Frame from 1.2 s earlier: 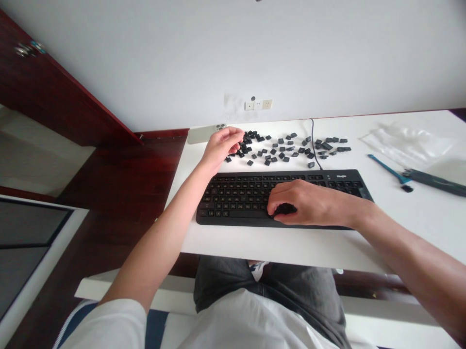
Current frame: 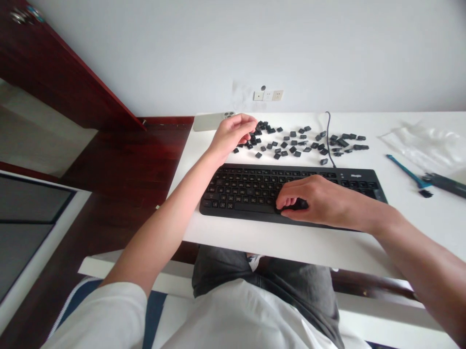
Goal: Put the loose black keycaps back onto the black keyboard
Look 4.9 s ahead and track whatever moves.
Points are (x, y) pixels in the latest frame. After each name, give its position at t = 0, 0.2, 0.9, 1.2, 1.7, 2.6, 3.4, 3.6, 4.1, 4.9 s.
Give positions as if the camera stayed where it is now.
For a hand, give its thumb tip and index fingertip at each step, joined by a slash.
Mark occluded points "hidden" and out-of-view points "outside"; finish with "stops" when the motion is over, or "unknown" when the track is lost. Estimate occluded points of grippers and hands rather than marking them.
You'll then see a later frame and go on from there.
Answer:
black keycap: (280, 210) (278, 211) (278, 211) (278, 212) (279, 213) (283, 183) (242, 194) (227, 205) (224, 208) (228, 205)
left hand: (258, 123)/(255, 128) (259, 124)/(256, 128) (259, 126)/(256, 129) (259, 125)/(256, 128) (252, 123)/(246, 127) (263, 134)/(259, 135) (259, 131)/(255, 133) (257, 129)/(254, 132) (256, 125)/(254, 130) (256, 125)/(254, 129)

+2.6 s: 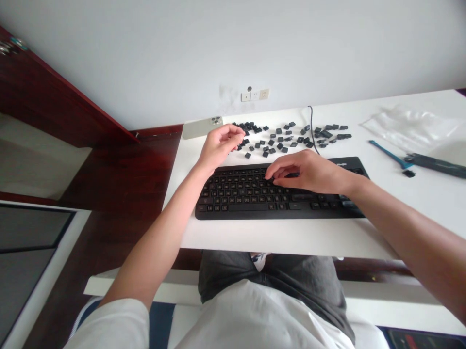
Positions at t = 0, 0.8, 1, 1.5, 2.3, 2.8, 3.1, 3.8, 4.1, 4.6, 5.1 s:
black keycap: (271, 180) (230, 196) (216, 209) (213, 212) (216, 209) (215, 208) (215, 208) (218, 208) (219, 208) (232, 187) (215, 206)
left hand: (247, 136)/(243, 137) (243, 133)/(240, 136) (240, 131)/(239, 134) (238, 128)/(238, 133) (238, 128)/(238, 132) (238, 127)/(238, 132) (236, 126)/(238, 130) (237, 127)/(237, 132) (237, 128)/(237, 132) (225, 124)/(226, 129) (219, 136)/(220, 139)
right hand: (276, 184)/(267, 181) (240, 199)/(231, 194) (225, 210)/(217, 205) (224, 209)/(217, 213) (223, 209)/(221, 207) (224, 208)/(222, 205) (224, 208)/(222, 207) (224, 207)/(227, 210) (228, 207)/(228, 208) (241, 187)/(239, 187) (223, 201)/(222, 209)

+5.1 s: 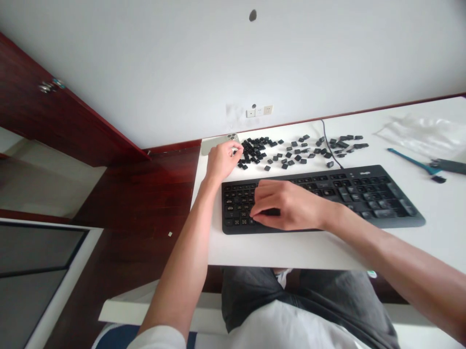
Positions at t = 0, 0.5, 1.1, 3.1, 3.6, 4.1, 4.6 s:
black-handled wire keycap puller: (452, 167) (452, 167) (452, 167) hidden (313, 248) (283, 225) (257, 229)
left hand: (241, 151)/(241, 153) (244, 152)/(244, 155) (245, 153)/(246, 155) (262, 243)/(262, 230) (263, 237)/(267, 241) (253, 233)/(253, 231) (249, 230)/(250, 229)
right hand: (255, 214)/(254, 221) (256, 224)/(253, 228) (253, 223)/(251, 223) unknown

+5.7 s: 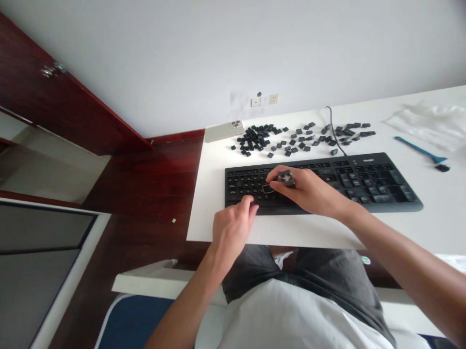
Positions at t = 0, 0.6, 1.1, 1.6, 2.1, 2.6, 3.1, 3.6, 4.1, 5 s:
black keycap: (254, 206) (254, 206) (254, 206) (254, 206) (254, 206) (254, 206) (254, 206) (254, 206) (255, 209) (252, 191)
black-handled wire keycap puller: (284, 179) (307, 219) (300, 221) (299, 229) (287, 234) (278, 229) (273, 230) (257, 232) (261, 233) (355, 150)
left hand: (254, 208)/(251, 202) (248, 203)/(246, 200) (248, 202)/(250, 199) (252, 210)/(254, 201) (252, 206)/(249, 205) (249, 205)/(249, 205) (250, 204)/(249, 207) (237, 212)/(243, 203) (254, 217)/(249, 200) (252, 195)/(252, 186)
right hand: (272, 186)/(272, 188) (291, 203)/(285, 204) (291, 206)/(283, 206) (287, 207)/(279, 208) (274, 214)/(267, 217) (267, 211)/(264, 214) (263, 207)/(265, 215) (263, 210)/(255, 214) (268, 208)/(264, 217) (333, 161)/(349, 170)

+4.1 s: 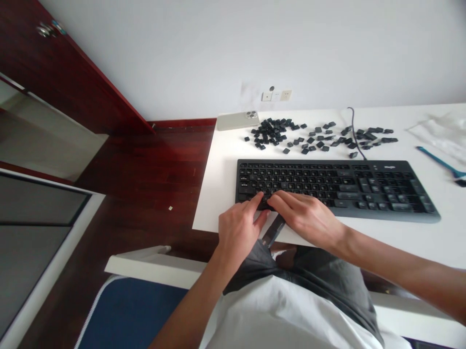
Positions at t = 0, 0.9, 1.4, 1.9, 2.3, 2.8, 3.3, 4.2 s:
black keycap: (264, 204) (260, 186) (262, 163) (295, 185) (295, 187) (294, 187) (284, 182) (266, 200)
black-handled wire keycap puller: (275, 229) (381, 154) (424, 153) stops
left hand: (265, 212)/(261, 194) (265, 188)/(266, 180) (274, 169)/(273, 160) (327, 192)/(316, 178) (326, 195)/(324, 182) (327, 191)/(327, 182) (306, 186)/(311, 180) (271, 126)/(267, 133)
right hand: (284, 204)/(277, 213) (357, 162)/(371, 174) (406, 166)/(429, 160) (346, 192)/(336, 185) (341, 199)/(330, 190) (343, 196)/(332, 191) (317, 186)/(307, 181) (276, 197)/(264, 198)

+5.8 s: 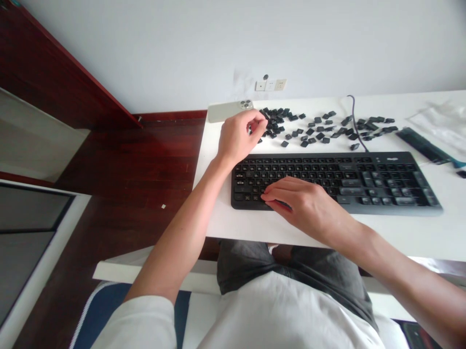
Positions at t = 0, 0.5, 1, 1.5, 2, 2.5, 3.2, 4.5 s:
left hand: (269, 121)/(263, 129) (268, 121)/(264, 129) (266, 120)/(262, 128) (268, 122)/(264, 130) (272, 124)/(267, 133) (269, 123)/(264, 132) (270, 122)/(264, 131) (300, 136)/(292, 145)
right hand: (270, 199)/(261, 205) (269, 199)/(263, 202) (271, 201)/(263, 193) (270, 201)/(265, 206) (270, 202)/(271, 212) (271, 193)/(262, 190) (284, 186)/(273, 190) (312, 146)/(305, 124)

